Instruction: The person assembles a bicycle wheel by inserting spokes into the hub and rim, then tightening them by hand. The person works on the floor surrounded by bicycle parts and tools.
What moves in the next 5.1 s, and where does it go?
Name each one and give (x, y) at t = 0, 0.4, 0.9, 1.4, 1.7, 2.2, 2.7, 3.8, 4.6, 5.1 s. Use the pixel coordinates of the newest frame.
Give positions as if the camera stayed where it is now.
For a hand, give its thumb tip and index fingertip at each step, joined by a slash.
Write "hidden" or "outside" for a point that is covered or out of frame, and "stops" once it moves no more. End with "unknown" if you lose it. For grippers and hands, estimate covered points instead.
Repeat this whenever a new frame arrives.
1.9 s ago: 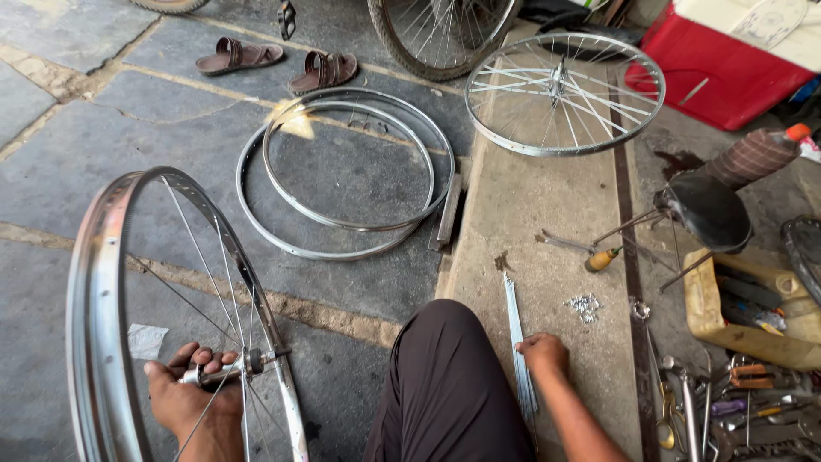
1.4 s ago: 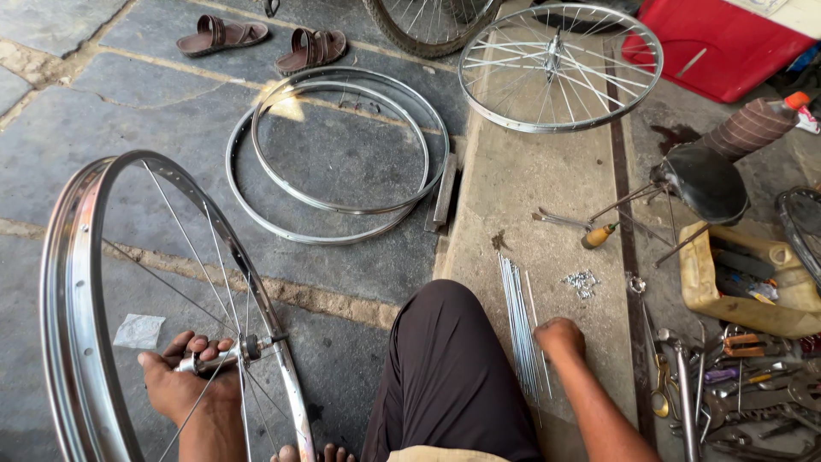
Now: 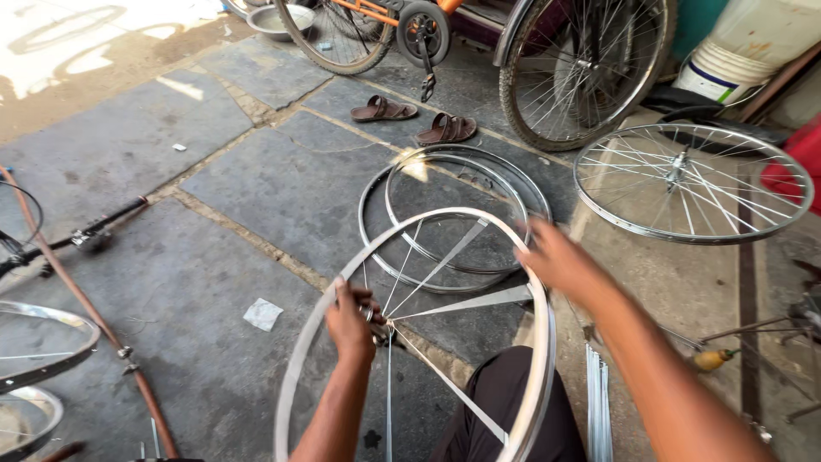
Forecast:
partly laced bicycle wheel: (413, 336) (411, 342) (394, 352) (389, 357) (386, 357) (386, 358) (385, 357) (348, 330) (344, 326) (345, 344)
single steel spoke: hidden (668, 329) (487, 320) (483, 316) (458, 314) (461, 313) hidden hidden (374, 368) (414, 313)
left hand: (335, 278)/(366, 294) (457, 274)/(452, 300) (439, 274)/(436, 301) (437, 276)/(434, 298) (436, 277)/(433, 294) (433, 278)/(433, 292) (432, 278)/(431, 296) (289, 318)/(317, 313) (293, 326)/(328, 322) (294, 338)/(327, 327)
right hand: (514, 255)/(518, 224) (649, 376)/(640, 360) (454, 334)/(456, 320) (452, 331)/(452, 319) (434, 337)/(437, 325) (436, 334)/(436, 321) (469, 325)/(470, 299) (406, 338)/(409, 334) (385, 363)/(372, 355) (384, 337)/(385, 333)

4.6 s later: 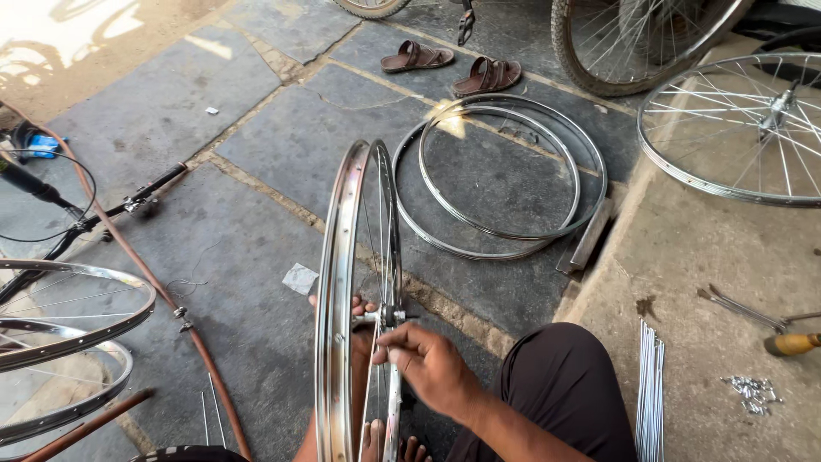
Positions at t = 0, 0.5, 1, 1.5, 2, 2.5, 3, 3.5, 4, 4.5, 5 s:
partly laced bicycle wheel: (359, 305) (359, 324) (354, 323) (364, 319) (378, 317) (379, 316) (385, 315) (379, 313) (356, 322) (360, 314) (365, 305)
single steel spoke: (380, 359) (424, 305) (371, 433) hidden hidden hidden hidden hidden hidden hidden hidden
left hand: (307, 304)/(342, 301) (308, 316)/(341, 305) (325, 307)/(339, 303) (315, 309)/(349, 307) (314, 308)/(350, 304) (313, 309)/(346, 304) (316, 305)/(348, 302) (322, 303)/(352, 301) (336, 381)/(358, 344) unknown
right hand: (392, 354)/(379, 345) (390, 329)/(391, 325) (360, 427)/(347, 409) (356, 408)/(347, 391) (358, 447)/(338, 367) (339, 413)/(328, 402) (361, 420)/(335, 418) (334, 423)/(328, 416) (334, 425)/(324, 420) (646, 405)/(646, 387) (738, 457)/(745, 454)

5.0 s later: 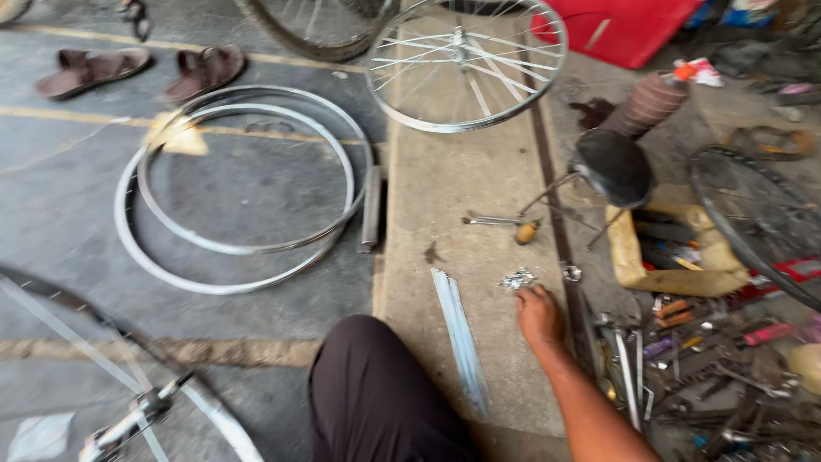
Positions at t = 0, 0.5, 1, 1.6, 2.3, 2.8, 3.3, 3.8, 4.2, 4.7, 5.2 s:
right hand: (519, 302)/(522, 297) (448, 273)/(456, 269) outside outside outside outside outside outside outside outside outside

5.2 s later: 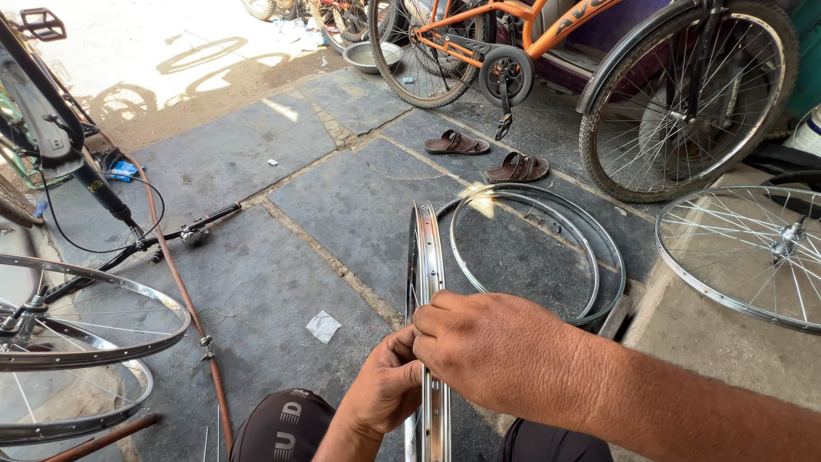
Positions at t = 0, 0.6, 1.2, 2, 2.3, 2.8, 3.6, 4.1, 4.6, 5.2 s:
partly laced bicycle wheel: (428, 336) (410, 337) (417, 325) (383, 338) (391, 337) (411, 343) (434, 329) (426, 359) (424, 360) (485, 360)
bunch of steel spokes: hidden hidden outside outside outside outside outside (642, 391) (409, 245) (667, 406)
left hand: (427, 359)/(441, 336) (399, 368)/(409, 345) (365, 346)/(379, 361) (318, 353)/(320, 362) (324, 358)/(337, 347) (351, 350)/(369, 362) (399, 358)/(404, 348) (398, 363)/(418, 357) (426, 360)/(435, 363) (525, 409)/(483, 338)
right hand: (438, 371)/(440, 357) (518, 360)/(524, 338) outside outside outside outside outside (623, 388)/(614, 384) (418, 323)/(452, 253) (672, 452)/(698, 421)

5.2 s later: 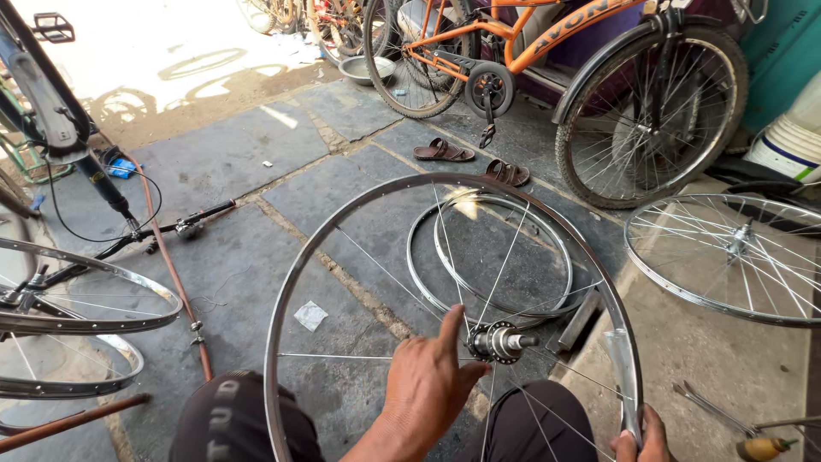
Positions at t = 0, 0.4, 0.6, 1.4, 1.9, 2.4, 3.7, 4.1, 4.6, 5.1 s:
partly laced bicycle wheel: (455, 340) (473, 354) (466, 352) (468, 338) stops
bunch of steel spokes: (623, 385) (627, 406) (619, 405) (552, 333) (554, 329) (545, 318) (458, 269) (541, 306) (467, 265) (540, 308)
left hand: (482, 372)/(448, 312) (486, 392)/(454, 340) (471, 372)/(452, 336) (451, 327)/(484, 351) (501, 372)/(500, 373) (494, 359)/(494, 360) (454, 325)/(456, 335) (490, 348)/(489, 354) (455, 325)/(463, 314) (485, 356)/(487, 363)
right hand: (627, 425)/(651, 398) (631, 433)/(649, 401) (639, 422)/(655, 405) (513, 363)/(501, 362) (532, 351)/(517, 354) (528, 345)/(517, 349) (516, 353)/(520, 345) (546, 351)/(535, 347) (534, 347)/(534, 343) (544, 352)/(530, 356)

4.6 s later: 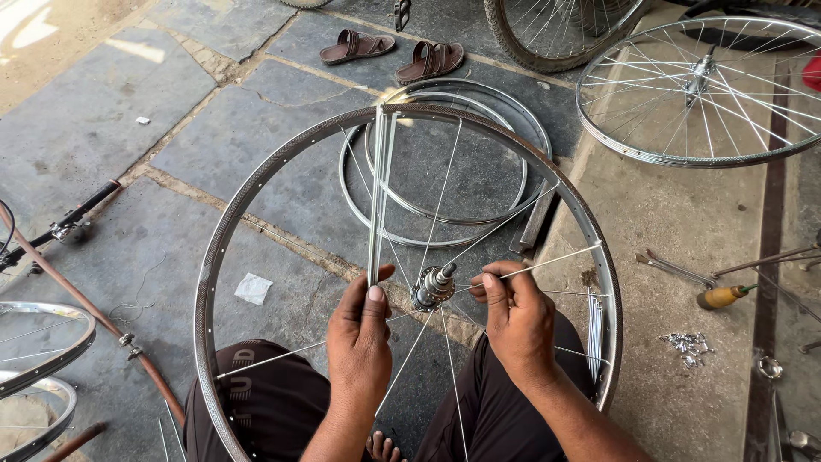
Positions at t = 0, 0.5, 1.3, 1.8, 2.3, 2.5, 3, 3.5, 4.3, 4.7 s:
bunch of steel spokes: (380, 205) (480, 238) (377, 209) (387, 198) (388, 203) (412, 203) (461, 226) (351, 201) (364, 200) (425, 204)
single steel spoke: hidden (519, 275) (489, 261) hidden hidden hidden hidden hidden hidden hidden
single steel spoke: hidden hidden hidden (521, 277) (490, 288) (445, 301) hidden hidden hidden hidden
single steel spoke: hidden hidden hidden hidden hidden hidden (501, 246) (478, 294) hidden hidden
left hand: (380, 288)/(390, 268) (423, 317)/(429, 321) (386, 295)/(394, 285) (385, 289)/(398, 280) (372, 285)/(384, 274) (383, 290)/(393, 288) (411, 304)/(415, 309) (357, 282)/(365, 288) (367, 283)/(375, 290) (394, 292)/(400, 299)
right hand: (483, 281)/(483, 274) (492, 293)/(478, 298) (470, 280)/(471, 272) (484, 281)/(476, 275) (455, 292)/(454, 284) (437, 311)/(441, 295) (454, 273)/(445, 279) (432, 297)/(438, 290) (428, 292)/(431, 285) (433, 281)/(431, 265)

